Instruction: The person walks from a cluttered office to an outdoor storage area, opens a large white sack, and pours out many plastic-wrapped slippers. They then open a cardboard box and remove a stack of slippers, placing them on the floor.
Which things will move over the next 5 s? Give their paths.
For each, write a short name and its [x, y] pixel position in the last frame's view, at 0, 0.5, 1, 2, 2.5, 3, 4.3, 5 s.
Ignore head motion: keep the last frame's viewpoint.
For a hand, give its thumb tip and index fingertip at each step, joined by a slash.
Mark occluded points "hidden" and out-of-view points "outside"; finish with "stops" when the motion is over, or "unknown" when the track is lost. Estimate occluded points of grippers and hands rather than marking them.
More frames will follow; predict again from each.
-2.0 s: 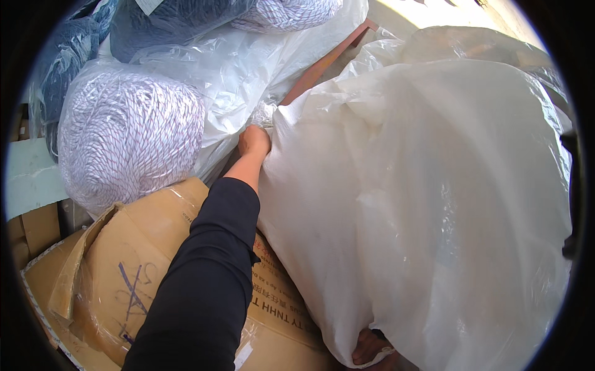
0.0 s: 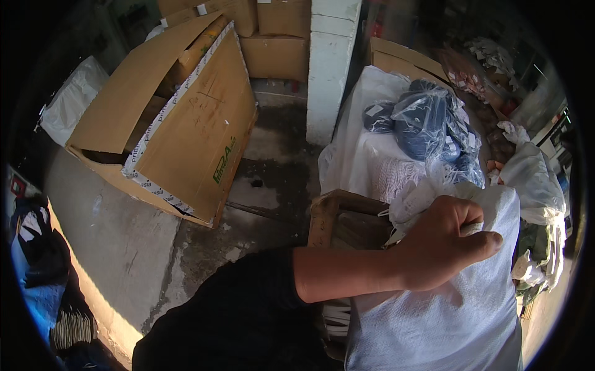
white woven sack: [442, 301] [115, 288] [72, 254] [66, 203] [72, 160] [94, 120] [133, 98] [120, 101]
left hand: [490, 242]/[455, 253] [103, 262]/[115, 277] [73, 274]/[81, 273] [63, 234]/[67, 236] [63, 185]/[66, 187] [82, 124]/[83, 124] [128, 101]/[127, 103] [115, 101]/[115, 107]

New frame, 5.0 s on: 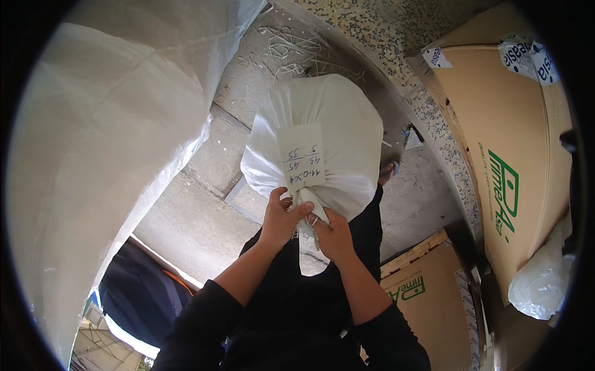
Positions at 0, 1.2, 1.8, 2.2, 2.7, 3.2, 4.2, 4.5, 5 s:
white woven sack: [314, 144] [362, 169] [359, 160] [368, 161] [371, 161] [359, 154] [348, 153] [348, 150] [355, 151]
thin white tie string: [307, 206] [329, 246] [351, 221] [369, 214] [378, 220] [354, 205] [344, 189] [349, 193] [362, 193]
left hand: [310, 203]/[292, 191] [303, 270]/[291, 279] [378, 226]/[368, 213] [384, 230]/[376, 217] [370, 239]/[360, 221] [341, 232]/[333, 222] [346, 211]/[344, 195] [350, 208]/[343, 205] [364, 203]/[364, 197]
right hand: [310, 217]/[310, 214] [364, 246]/[360, 238] [365, 243]/[365, 238] [395, 226]/[398, 232] [399, 232]/[392, 231] [380, 192]/[375, 195] [353, 189]/[354, 188] [357, 187]/[357, 188] [376, 203]/[376, 196]

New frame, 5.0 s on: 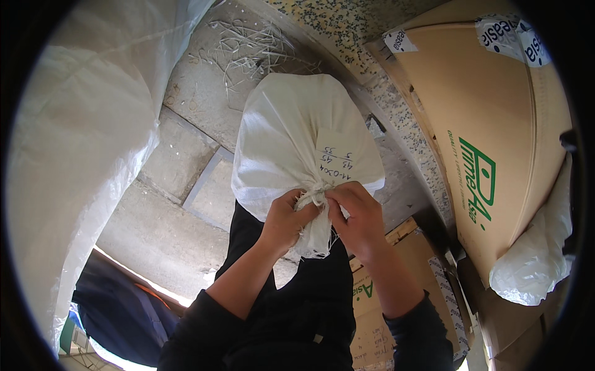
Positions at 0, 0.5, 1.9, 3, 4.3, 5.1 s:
white woven sack: [305, 147] [304, 147] [321, 143] [331, 143] [332, 160] [318, 164]
thin white tie string: [316, 193] [317, 196] [329, 190] [333, 187] [331, 231] [353, 221]
left hand: [320, 204]/[320, 197] [311, 211]/[308, 201] [316, 208]/[312, 189] [317, 202]/[313, 191] [316, 211]/[319, 201] [317, 215]/[317, 208]
right hand: [332, 203]/[332, 196] [322, 204]/[324, 197] [339, 199]/[343, 193] [335, 201]/[340, 195] [345, 251]/[348, 256] [387, 236]/[383, 241]

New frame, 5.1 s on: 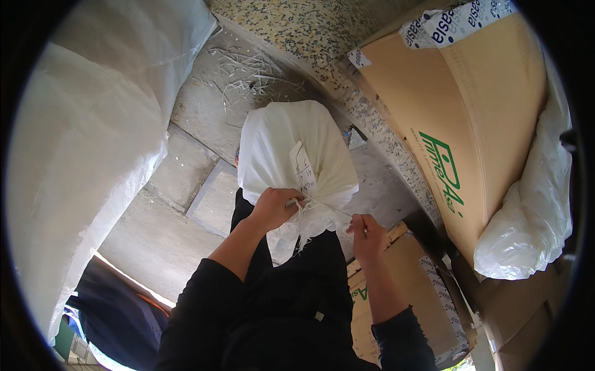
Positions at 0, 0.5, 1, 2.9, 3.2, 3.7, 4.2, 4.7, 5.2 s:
white woven sack: [296, 162] [311, 163] [306, 167] [293, 152] [303, 153] [310, 155] [311, 154] [306, 152] [318, 155]
thin white tie string: [327, 208] [294, 236] [306, 201] [254, 169] [268, 172] [284, 176] [258, 186] [254, 179] [281, 182]
left hand: [298, 204]/[298, 199] [307, 212]/[292, 200] [264, 213]/[264, 222] [249, 170]/[248, 162] [264, 171]/[264, 167] [283, 180]/[286, 173] [270, 178]/[270, 176] [257, 178]/[260, 174] [275, 181]/[279, 174]
right hand: [357, 220]/[355, 225] [284, 253]/[291, 260] [330, 201]/[332, 208] [259, 183]/[263, 181] [270, 179]/[275, 179] [288, 186]/[289, 186] [272, 187]/[277, 184] [263, 183]/[266, 183] [289, 188]/[292, 186]

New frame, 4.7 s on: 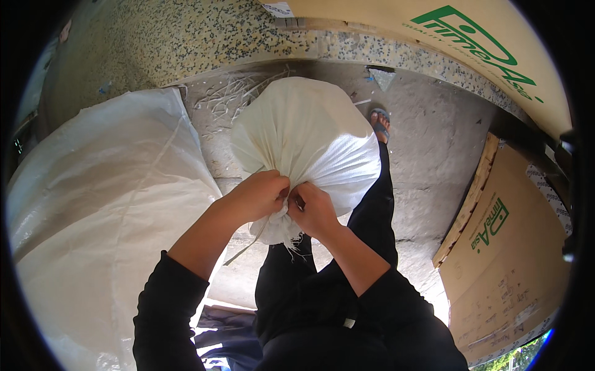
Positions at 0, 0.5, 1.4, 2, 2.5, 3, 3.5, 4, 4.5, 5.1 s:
white woven sack: [305, 147] [313, 143] [297, 145] [301, 146] [310, 148] [288, 162] [260, 189] [337, 131] [334, 154] [305, 162]
thin white tie string: [279, 204] [302, 192] [322, 197] [362, 194] [321, 237] [283, 233] [263, 303] hidden hidden hidden
left hand: [280, 202]/[281, 196] [296, 196]/[295, 187] [306, 194]/[306, 186] [310, 192]/[308, 184] [325, 213]/[316, 202] [278, 228]/[286, 231] [238, 256]/[246, 245] [345, 213]/[340, 205] [378, 206]/[368, 191] [314, 225]/[310, 219]
right hand: [291, 202]/[294, 199] [317, 193]/[320, 189] [342, 212]/[345, 209] [398, 177]/[409, 189] [319, 252]/[323, 249] [300, 226]/[304, 220] [271, 282]/[269, 278] [403, 127]/[419, 135] [392, 223]/[402, 226] [334, 206]/[349, 206]

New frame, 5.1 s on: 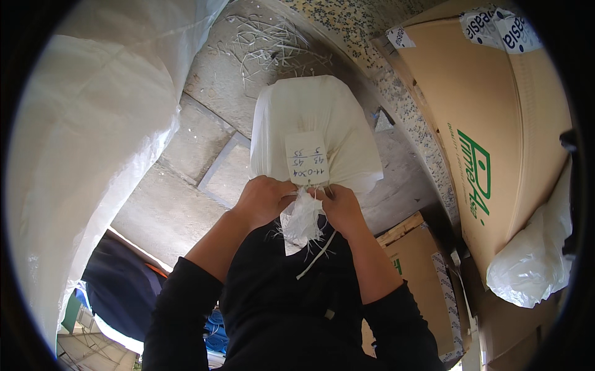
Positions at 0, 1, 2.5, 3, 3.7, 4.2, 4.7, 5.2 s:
white woven sack: [311, 144] [316, 152] [324, 158] [320, 161] [304, 167] [300, 166] [312, 158] [305, 161]
left hand: [292, 199]/[290, 192] [324, 219]/[318, 215] [315, 217]/[312, 213] [297, 232]/[288, 230] [298, 227]/[302, 215] [282, 226]/[272, 221] [270, 226]/[271, 219] [280, 235]/[275, 221]
right hand: [316, 193]/[321, 200] [342, 180]/[352, 185] [322, 228]/[335, 235] [330, 223]/[334, 232] [318, 260]/[328, 270] [280, 262]/[292, 265] [296, 225]/[297, 218] [295, 235]/[292, 228]

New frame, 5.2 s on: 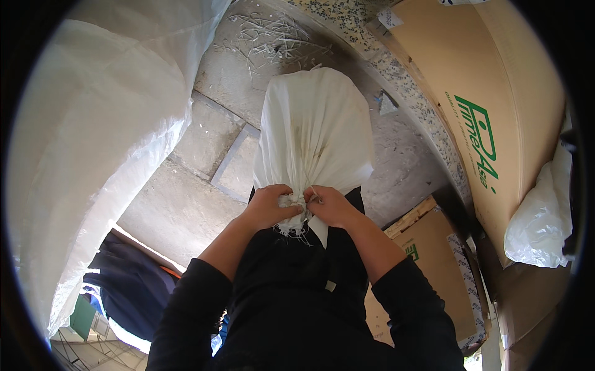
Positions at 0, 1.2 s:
right hand: [309, 208]/[306, 202] [314, 195]/[317, 192]

